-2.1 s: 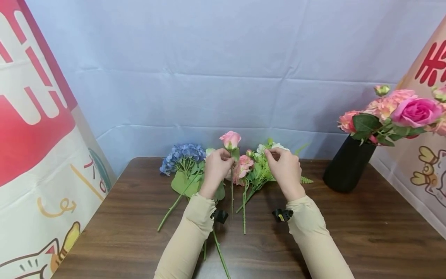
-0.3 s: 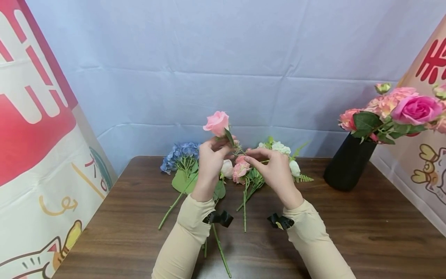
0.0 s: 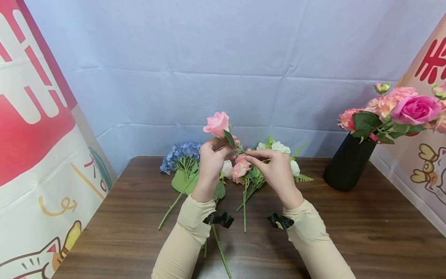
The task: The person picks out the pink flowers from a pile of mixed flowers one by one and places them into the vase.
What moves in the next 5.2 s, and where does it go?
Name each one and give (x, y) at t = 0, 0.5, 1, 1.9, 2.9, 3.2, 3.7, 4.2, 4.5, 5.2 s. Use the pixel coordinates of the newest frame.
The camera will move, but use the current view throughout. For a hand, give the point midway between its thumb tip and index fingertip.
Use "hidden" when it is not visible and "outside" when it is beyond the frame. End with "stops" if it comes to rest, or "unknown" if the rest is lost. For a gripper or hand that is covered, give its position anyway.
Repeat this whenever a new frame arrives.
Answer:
light pink rose: (218, 126) (220, 125) (232, 121) (256, 107) (283, 92) (292, 91) (306, 87) (336, 73) (356, 65) (375, 71)
left hand: (240, 140) (241, 139) (229, 141) (209, 152) (182, 161) (176, 164) (165, 169) (156, 171) (155, 170) (148, 173)
right hand: (250, 155) (253, 154) (265, 147) (290, 128) (318, 113) (326, 110) (337, 107) (352, 103) (360, 102) (367, 105)

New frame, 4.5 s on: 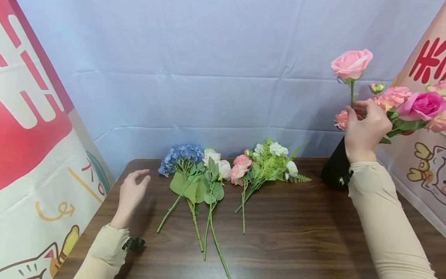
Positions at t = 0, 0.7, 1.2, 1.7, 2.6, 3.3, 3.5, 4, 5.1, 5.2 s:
light pink rose: (351, 67) (369, 71) (360, 84) (370, 86) (374, 88) (382, 100) (380, 101) (375, 101) (371, 112) (370, 113)
left hand: (153, 173) (146, 176) (142, 177) (142, 177) (137, 179) stops
right hand: (355, 102) (363, 105) (365, 114) (366, 116) (370, 107) (378, 115) (375, 118) (373, 116) (376, 131) (374, 133)

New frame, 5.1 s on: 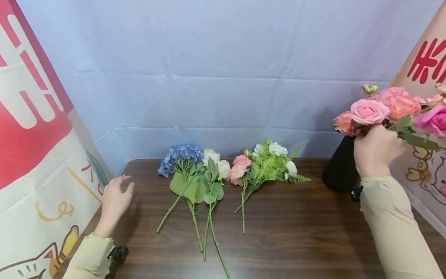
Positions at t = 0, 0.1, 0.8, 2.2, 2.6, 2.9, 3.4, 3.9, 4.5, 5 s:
left hand: (136, 179) (136, 179) (143, 177) (189, 159) (202, 160) (215, 162) (232, 165) (245, 168) (254, 181) (252, 180)
right hand: (374, 131) (372, 133) (372, 136) (314, 146) (299, 150) (288, 152) (281, 153) stops

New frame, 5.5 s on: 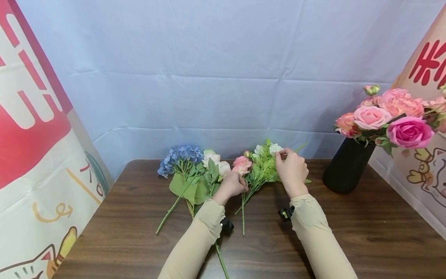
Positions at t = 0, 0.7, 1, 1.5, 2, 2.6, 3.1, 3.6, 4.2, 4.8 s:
coral pink peony sprig with bud: (242, 167) (241, 168) (241, 163) (231, 150) (221, 141) (217, 135) (218, 132) (224, 132) (226, 133) (236, 120)
left hand: (252, 189) (245, 188) (243, 184) (243, 170) (239, 151) (236, 148) (240, 147) (247, 147) (251, 149) (241, 150)
right hand: (283, 153) (282, 153) (281, 153) (281, 153) (278, 152) (267, 148) (253, 150) (251, 152) (256, 150) (262, 143)

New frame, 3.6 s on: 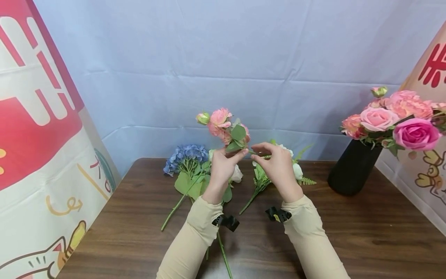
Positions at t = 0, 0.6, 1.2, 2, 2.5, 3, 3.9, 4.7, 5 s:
coral pink peony sprig with bud: (229, 131) (231, 132) (241, 119) (275, 100) (289, 97) (296, 98) (319, 93) (323, 96) (351, 82)
left hand: (251, 147) (256, 149) (246, 149) (214, 158) (201, 163) (188, 167) (170, 171) stops
right hand: (256, 152) (260, 150) (267, 143) (298, 126) (314, 120) (325, 116) (344, 116) (350, 118) (361, 113)

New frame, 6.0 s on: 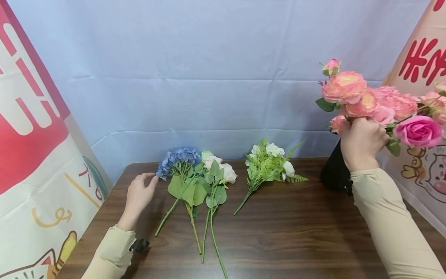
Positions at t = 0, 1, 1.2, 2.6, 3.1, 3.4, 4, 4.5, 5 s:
coral pink peony sprig with bud: (350, 93) (350, 97) (358, 94) (376, 84) (392, 80) (382, 79) (399, 82) (402, 80) (405, 83)
right hand: (356, 120) (357, 118) (359, 115) (380, 110) (387, 113) (382, 113) (377, 111) (378, 113) (381, 110)

